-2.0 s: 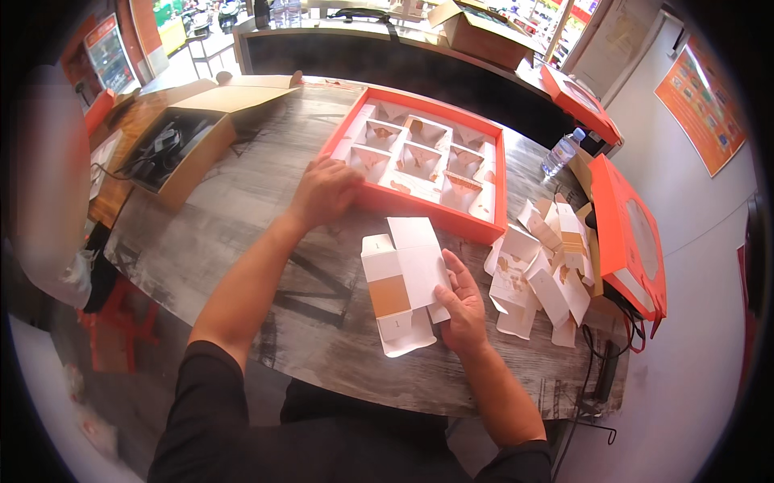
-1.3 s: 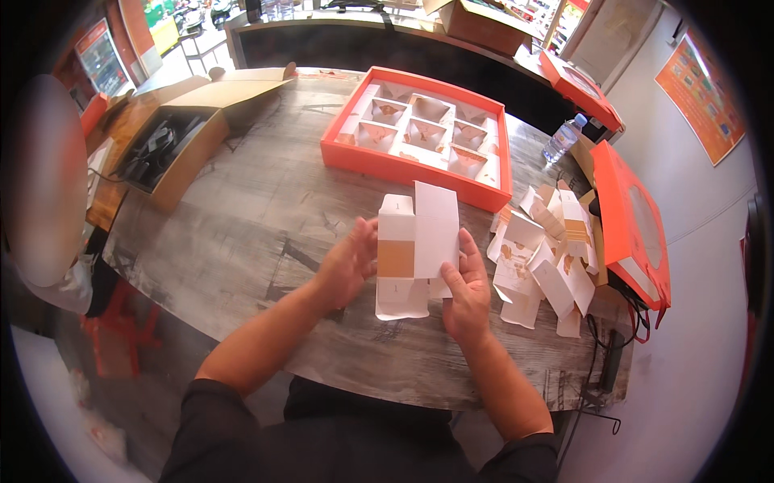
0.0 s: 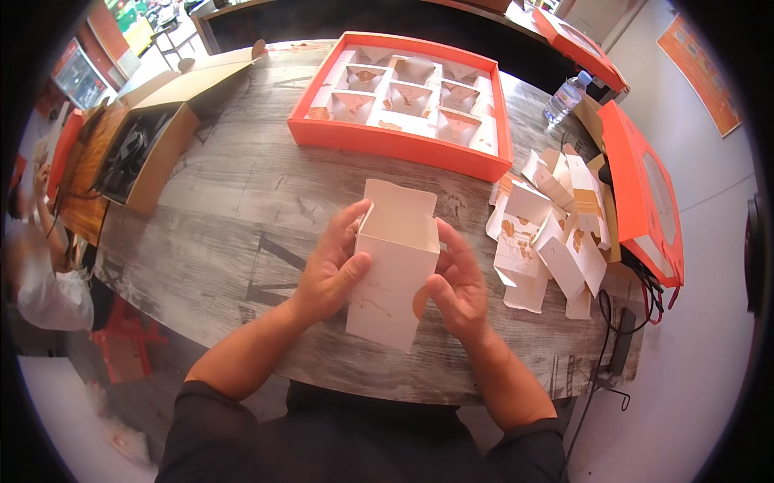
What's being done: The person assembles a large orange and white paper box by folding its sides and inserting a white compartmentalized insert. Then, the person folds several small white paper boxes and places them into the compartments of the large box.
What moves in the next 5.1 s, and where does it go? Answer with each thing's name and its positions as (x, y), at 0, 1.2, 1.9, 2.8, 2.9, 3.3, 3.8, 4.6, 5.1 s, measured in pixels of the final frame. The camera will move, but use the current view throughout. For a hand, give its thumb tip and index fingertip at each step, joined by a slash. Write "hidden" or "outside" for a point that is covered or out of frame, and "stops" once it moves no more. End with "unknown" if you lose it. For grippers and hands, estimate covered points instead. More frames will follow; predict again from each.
small white paper box with tan band: (393, 263) (381, 288) (387, 298) (378, 294) (378, 295) (382, 298) (389, 300) (402, 301) (418, 295)
left hand: (369, 258)/(366, 198) (363, 251)/(363, 229) (382, 277)/(382, 235) (359, 255)/(373, 246) (357, 255)/(373, 247) (358, 258)/(379, 249) (367, 266)/(388, 262) (382, 290)/(394, 237) (380, 307)/(394, 254)
right hand: (425, 278)/(432, 222) (412, 278)/(412, 249) (419, 279)/(429, 274) (399, 291)/(406, 255) (398, 291)/(405, 255) (401, 289)/(407, 251) (404, 287)/(411, 254) (430, 266)/(424, 250) (448, 245)/(421, 243)

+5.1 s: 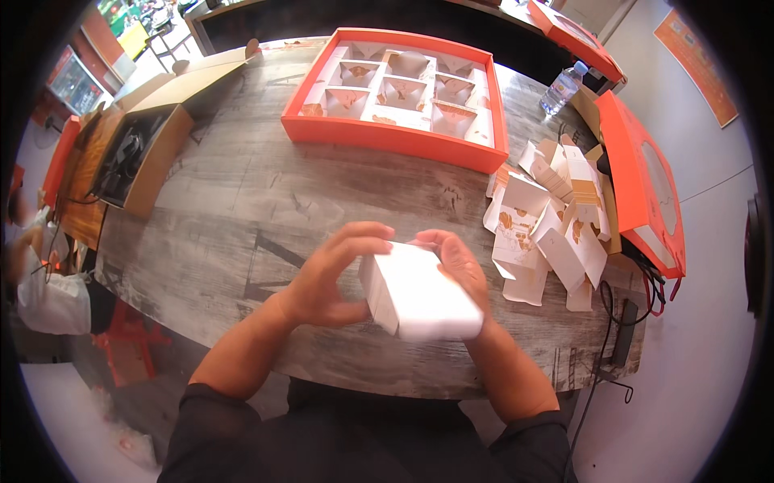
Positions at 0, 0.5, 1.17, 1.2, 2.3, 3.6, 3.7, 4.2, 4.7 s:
small white paper box with tan band: (416, 290) (397, 239) (388, 267) (388, 266) (389, 257) (385, 251) (379, 251) (290, 147) (285, 65)
left hand: (378, 302)/(390, 249) (369, 275)/(355, 201) (368, 256)/(368, 246) (370, 255)/(369, 246) (373, 272)/(356, 248) (360, 273)/(354, 243) (362, 279)/(354, 243) (265, 187)/(258, 157) (272, 78)/(274, 62)
right hand: (446, 238)/(418, 237) (415, 275)/(435, 217) (411, 278)/(417, 250) (410, 277)/(418, 249) (415, 273)/(426, 260) (412, 278)/(403, 255) (410, 278)/(394, 262) (422, 276)/(409, 245) (401, 287)/(393, 248)

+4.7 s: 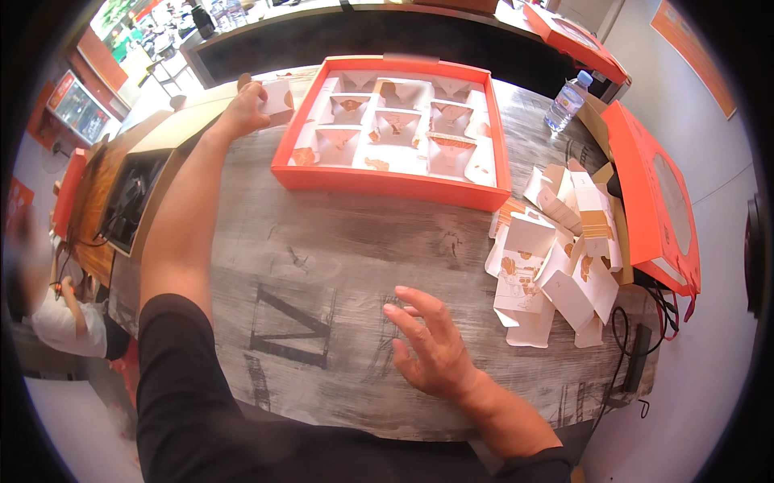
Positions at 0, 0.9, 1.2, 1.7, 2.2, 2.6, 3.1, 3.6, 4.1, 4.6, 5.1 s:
small white paper box with orange tree motif: (577, 281) (577, 281) (577, 281) (554, 283) (377, 321) (386, 322) (394, 313) (402, 329) (399, 315) (397, 325) (395, 317)
left hand: (263, 116)/(263, 98) (336, 136)/(337, 92) (514, 289)/(537, 236) (510, 248)/(520, 226) (298, 236)/(311, 234) (330, 254)/(342, 249) (364, 279)/(371, 271) (374, 293)/(373, 270) (362, 278)/(345, 241) (384, 308)/(359, 249) (392, 325)/(376, 252)
right hand: (400, 338)/(386, 306) (384, 346)/(381, 335) (368, 367)/(369, 350) (364, 354)/(360, 335) (390, 335)/(383, 315) (434, 301)/(413, 270) (436, 297)/(431, 282) (446, 289)/(440, 300) (449, 312)/(431, 274) (445, 333)/(429, 266) (428, 325)/(438, 264)

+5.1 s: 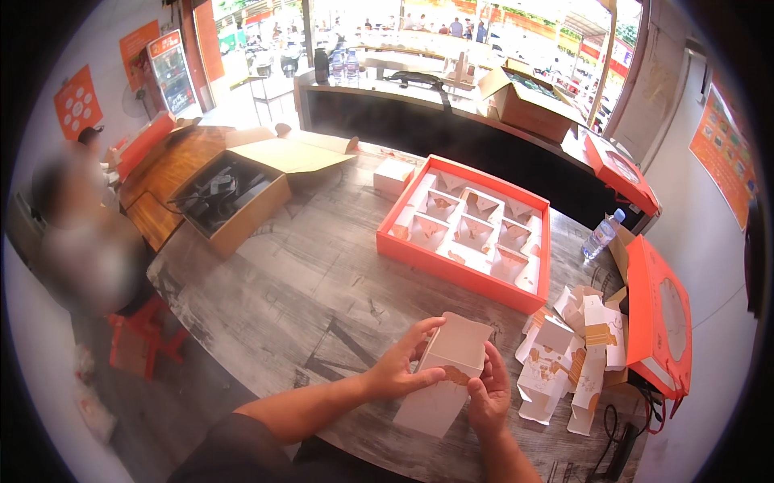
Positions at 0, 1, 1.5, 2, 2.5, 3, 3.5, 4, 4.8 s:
small white paper box with orange tree motif: (445, 372) (442, 384) (438, 384) (434, 386) (434, 392) (430, 389) (434, 383) (458, 379) (459, 348)
left hand: (442, 377)/(445, 320) (439, 364)/(437, 358) (436, 356)/(442, 339) (438, 361)/(443, 347) (444, 373)/(445, 348) (435, 362)/(442, 351) (431, 347)/(441, 340) (421, 358)/(442, 322) (432, 362)/(439, 323)
right hand: (469, 382)/(485, 341) (464, 380)/(466, 361) (464, 385)/(477, 363) (462, 381)/(470, 370) (468, 377)/(475, 374) (463, 380)/(469, 376) (457, 384)/(471, 354) (486, 362)/(480, 344) (465, 377)/(485, 342)

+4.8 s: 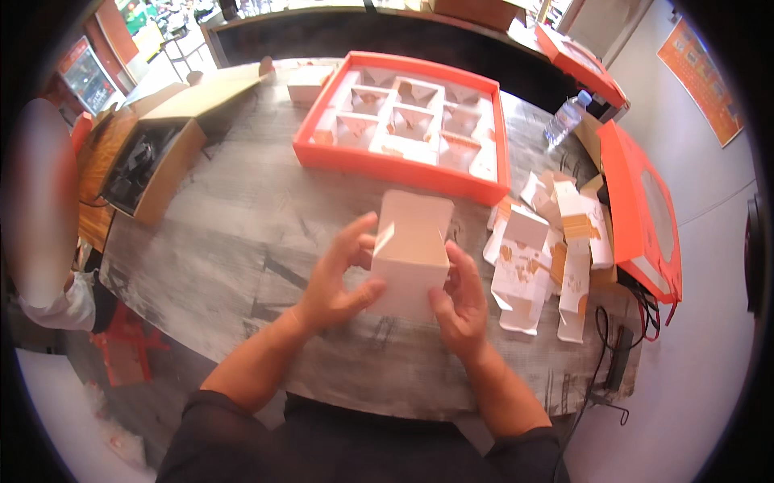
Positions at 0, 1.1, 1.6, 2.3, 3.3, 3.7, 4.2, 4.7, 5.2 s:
small white paper box with orange tree motif: (410, 260) (393, 293) (396, 303) (394, 304) (399, 285) (386, 289) (317, 194) (290, 114) (298, 104)
left hand: (382, 281)/(382, 233) (373, 264)/(389, 248) (380, 290)/(388, 258) (379, 289)/(390, 271) (380, 298)/(381, 284) (360, 300)/(365, 268) (288, 225)/(287, 193) (273, 135)/(276, 116) (278, 118)/(278, 101)
right hand: (428, 292)/(444, 247) (411, 300)/(429, 270) (417, 304)/(431, 294) (417, 303)/(424, 295) (407, 308)/(417, 294) (409, 312)/(404, 291) (404, 315)/(410, 276) (400, 313)/(409, 266) (395, 313)/(402, 266)

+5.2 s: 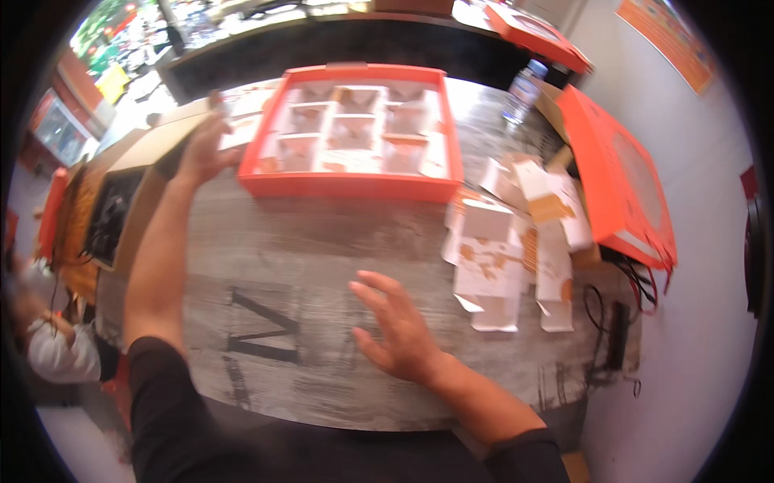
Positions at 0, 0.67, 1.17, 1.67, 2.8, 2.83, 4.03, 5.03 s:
small white paper box with orange floral print and striped band: (551, 205) (551, 205) (565, 211) (527, 254) (364, 288) (364, 286) (347, 314) (343, 339)
left hand: (230, 150)/(226, 134) (491, 264)/(511, 244) (534, 212)/(561, 204) (461, 257)/(506, 247) (333, 303)/(343, 274) (331, 300)/(337, 267) (330, 309)/(332, 272) (330, 311)/(333, 302)
right hand: (360, 331)/(353, 285) (343, 345)/(349, 332) (336, 340)/(328, 317) (350, 327)/(346, 297) (410, 294)/(400, 240) (410, 294)/(402, 239) (380, 324)/(389, 256) (376, 329)/(378, 312)

